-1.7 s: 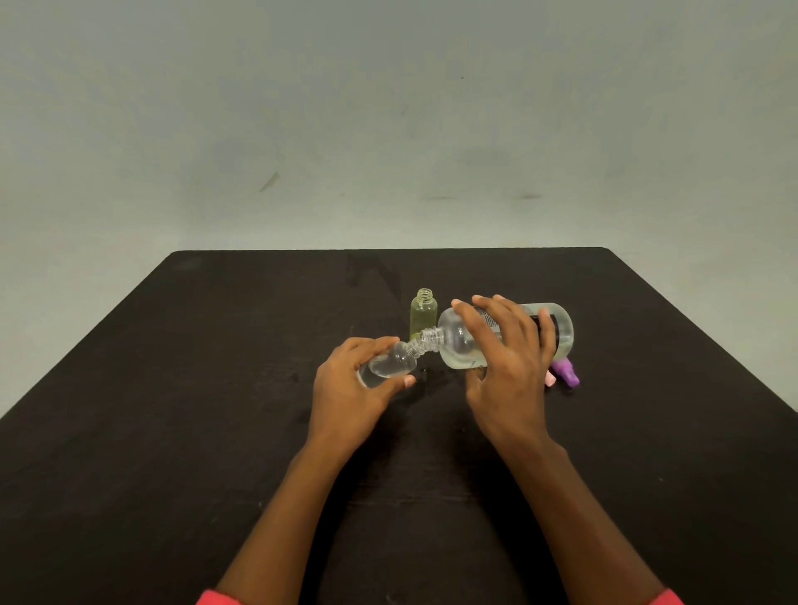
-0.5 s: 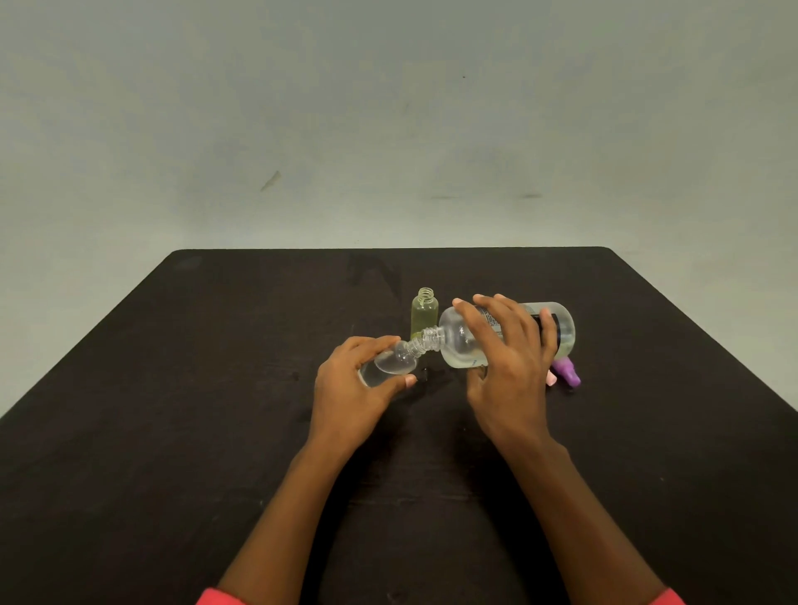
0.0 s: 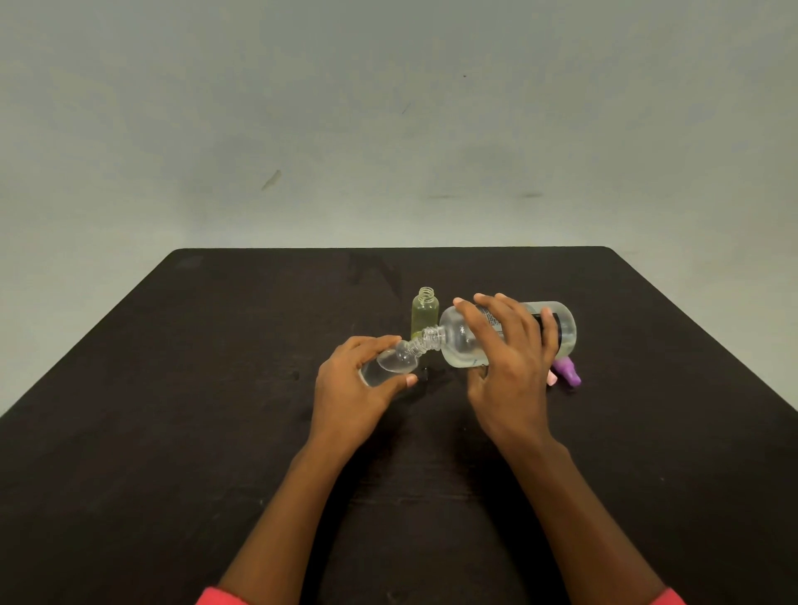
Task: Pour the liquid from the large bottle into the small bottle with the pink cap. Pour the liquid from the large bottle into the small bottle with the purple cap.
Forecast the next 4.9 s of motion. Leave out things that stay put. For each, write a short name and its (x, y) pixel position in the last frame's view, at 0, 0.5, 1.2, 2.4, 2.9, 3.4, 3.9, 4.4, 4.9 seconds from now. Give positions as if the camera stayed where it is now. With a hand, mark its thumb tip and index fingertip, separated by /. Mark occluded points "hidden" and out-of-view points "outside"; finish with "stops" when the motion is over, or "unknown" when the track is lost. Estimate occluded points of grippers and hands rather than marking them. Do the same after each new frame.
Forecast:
large clear bottle: (504, 334) (503, 335) (503, 335) (502, 333) (500, 335) (484, 338) (479, 337) (481, 336) (485, 334)
small clear bottle: (390, 362) (392, 363) (394, 365) (399, 367) (401, 367) (406, 362) (310, 338) (273, 346) (276, 347)
left hand: (417, 377)/(407, 336) (418, 380)/(407, 337) (420, 381)/(411, 344) (423, 384)/(413, 345) (427, 382)/(413, 342) (429, 377)/(409, 339) (331, 337)/(308, 318) (291, 341)/(265, 331) (295, 317)/(206, 302)
right hand: (484, 366)/(463, 298) (485, 366)/(463, 300) (483, 366)/(463, 299) (481, 364)/(462, 298) (478, 365)/(463, 297) (459, 366)/(470, 295) (449, 353)/(485, 294) (450, 353)/(486, 294) (455, 347)/(492, 292)

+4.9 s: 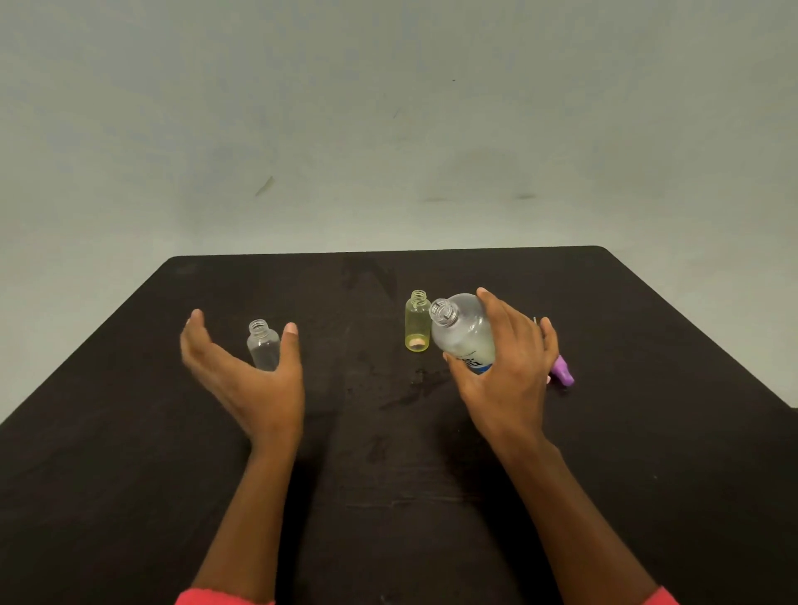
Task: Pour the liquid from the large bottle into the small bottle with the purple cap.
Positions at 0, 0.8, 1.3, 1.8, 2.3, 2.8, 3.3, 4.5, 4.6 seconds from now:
large clear bottle: (476, 337) (483, 331) (481, 333) (481, 333) (487, 335) (488, 334) stops
small yellow-green bottle: (418, 322) (418, 315) (380, 337) (376, 363) (390, 372) (387, 372) stops
left hand: (286, 323)/(198, 311) (432, 323)/(397, 292) (396, 348)/(381, 323) (398, 375)/(379, 338) (412, 386)/(395, 346) (408, 387)/(397, 346) (409, 389)/(392, 346) stops
right hand: (447, 350)/(482, 295) (456, 343)/(496, 287) (455, 347)/(492, 290) (462, 354)/(477, 289) (461, 359)/(459, 293) (466, 359)/(455, 294) (470, 359)/(455, 295) (477, 357)/(453, 296) (478, 355)/(453, 296)

